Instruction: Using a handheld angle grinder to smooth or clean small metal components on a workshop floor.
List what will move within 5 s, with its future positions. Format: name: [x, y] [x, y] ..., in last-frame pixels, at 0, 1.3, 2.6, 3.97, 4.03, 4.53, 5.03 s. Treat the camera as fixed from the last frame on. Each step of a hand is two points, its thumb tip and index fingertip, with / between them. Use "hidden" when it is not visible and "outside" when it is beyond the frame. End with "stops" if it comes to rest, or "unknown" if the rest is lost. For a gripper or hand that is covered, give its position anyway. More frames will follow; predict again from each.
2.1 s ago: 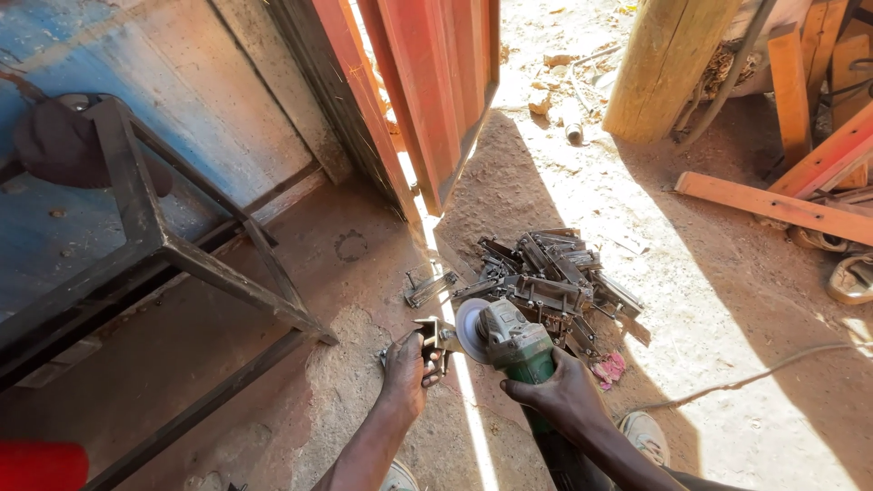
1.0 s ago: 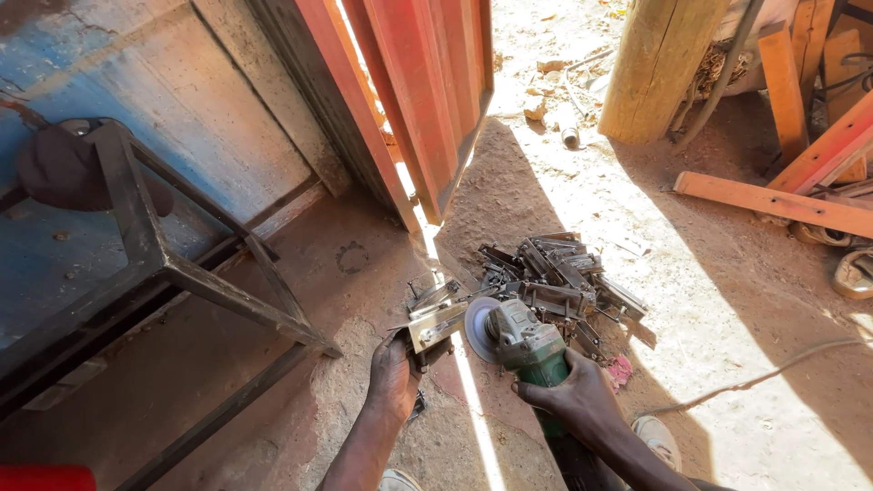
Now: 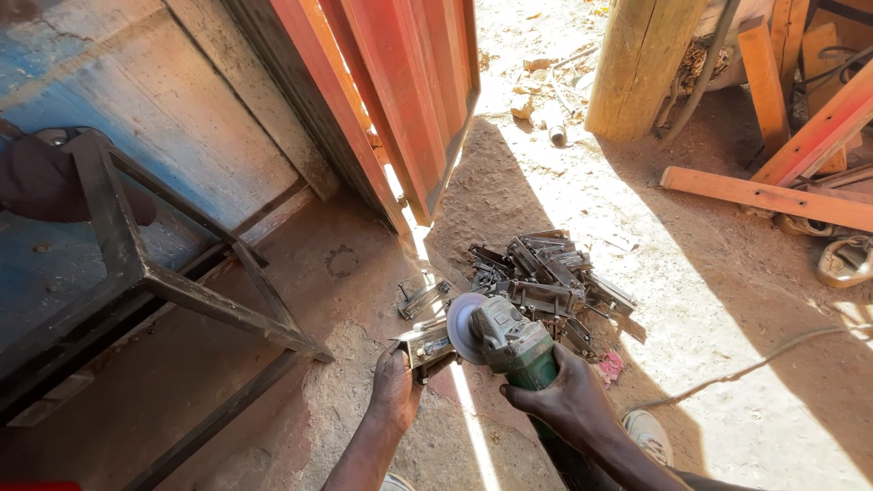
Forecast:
green angle grinder: [516, 344] [544, 332] [544, 325] [643, 279] [647, 280] [650, 276] [630, 262]
metal bracket with bolts: [434, 344] [441, 337] [438, 334] [378, 404] stops
left hand: [403, 356]/[411, 334] [408, 358]/[418, 327] [409, 335]/[419, 317] [505, 365]/[494, 355] [518, 356]/[497, 351] [513, 355]/[497, 352] [488, 360]/[480, 365]
right hand: [505, 393]/[517, 351] [535, 378]/[548, 351] [531, 376]/[549, 345] [619, 320]/[633, 308] [620, 319]/[634, 308] [624, 315]/[638, 303] [604, 301]/[616, 289]

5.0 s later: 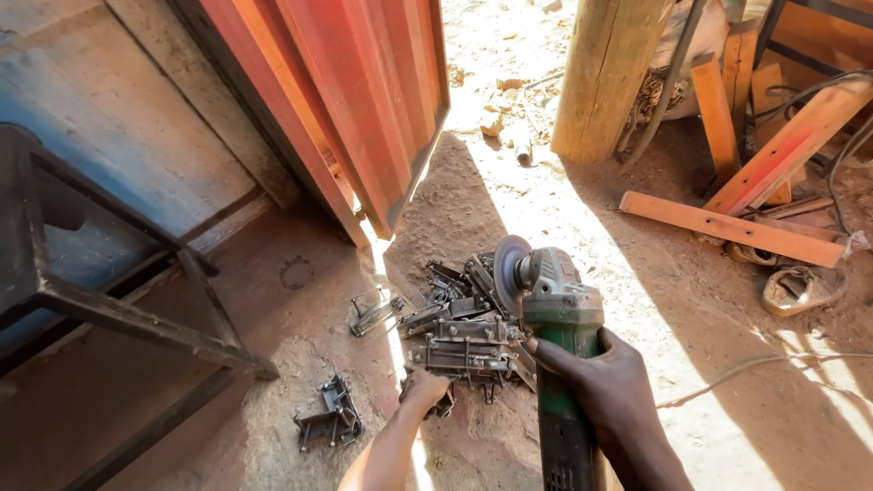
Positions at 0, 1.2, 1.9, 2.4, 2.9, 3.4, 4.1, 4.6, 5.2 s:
green angle grinder: [559, 306] [512, 336] [503, 345] [498, 347] [476, 361] [463, 374] [469, 386] [461, 394] [467, 386]
metal bracket with long bolts: [461, 359] [395, 377] [407, 404] [381, 387] [376, 385] [380, 385] [382, 395] stops
left hand: [439, 389]/[431, 394] [353, 404]/[386, 371] [366, 391]/[387, 393] [391, 424]/[388, 361] [366, 401]/[358, 386] [368, 419]/[351, 381] [372, 425]/[370, 401] stops
right hand: [529, 347]/[547, 332] [491, 374]/[508, 357] [479, 385]/[499, 359] [477, 392]/[496, 370] [457, 412]/[476, 382] [449, 428]/[467, 396] [456, 446]/[474, 402] [446, 449]/[462, 406] [451, 443]/[472, 400]

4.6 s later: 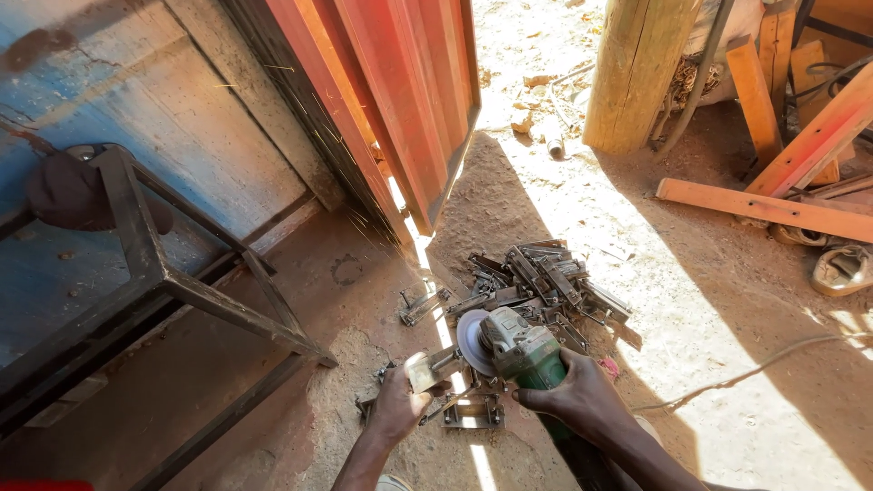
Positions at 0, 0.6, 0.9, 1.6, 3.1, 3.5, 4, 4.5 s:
green angle grinder: [522, 351] [525, 346] [522, 344] [539, 335] stops
right hand: [513, 395]/[522, 363] [515, 393]/[529, 360] [515, 394]/[530, 357] [529, 380]/[544, 351] [528, 381]/[543, 350] [527, 383]/[540, 355] stops

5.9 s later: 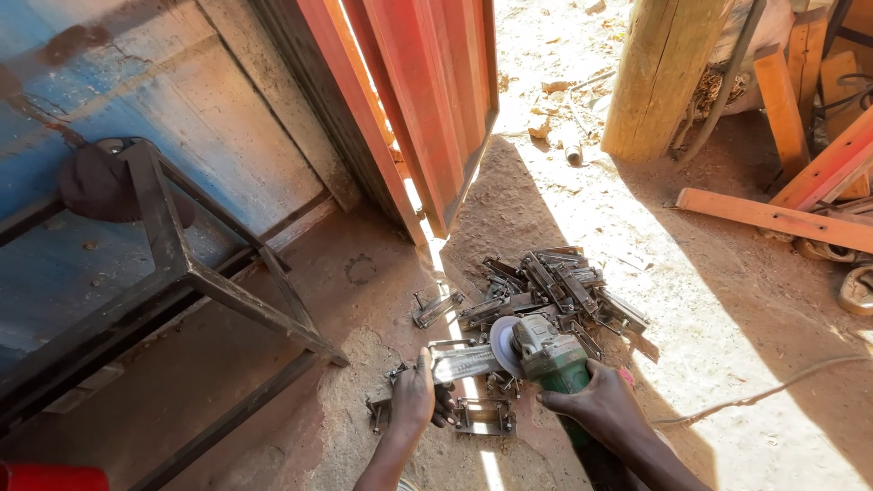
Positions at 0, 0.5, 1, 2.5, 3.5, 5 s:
green angle grinder: [552, 356] [543, 369] [531, 384] [528, 379] [527, 378] [551, 370]
metal bracket with long bolts: [464, 363] [465, 383] [460, 386] [467, 392] [466, 386] [459, 372]
left hand: [422, 354]/[450, 387] [437, 375]/[440, 391] [429, 368]/[433, 383] [440, 396]/[440, 389] [434, 387]/[439, 386] [420, 357]/[438, 393]
right hand: [541, 402]/[554, 375] [534, 417]/[543, 396] [521, 426]/[529, 400] [516, 426]/[529, 397] [517, 423]/[529, 391] [541, 414]/[556, 390]

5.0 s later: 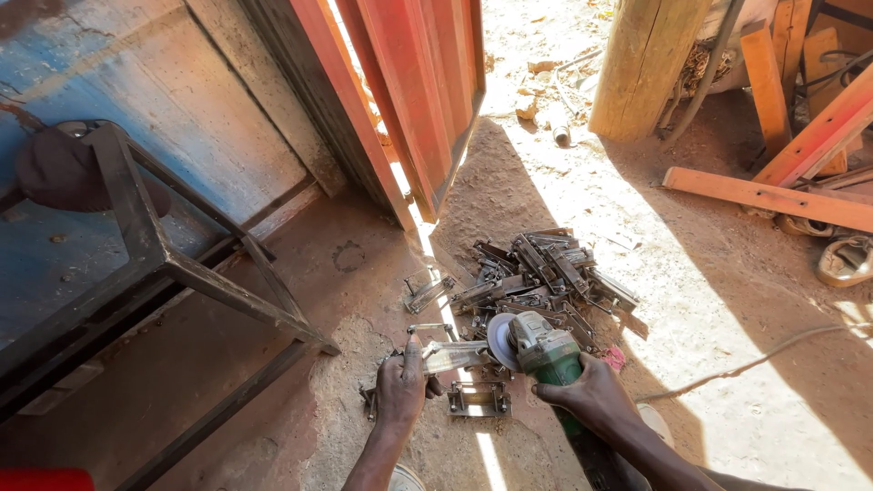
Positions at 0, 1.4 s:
green angle grinder: [546, 351] [561, 341]
left hand: [413, 343]/[433, 378] [414, 356]/[409, 331]
right hand: [537, 395]/[551, 370] [549, 388]/[565, 358]

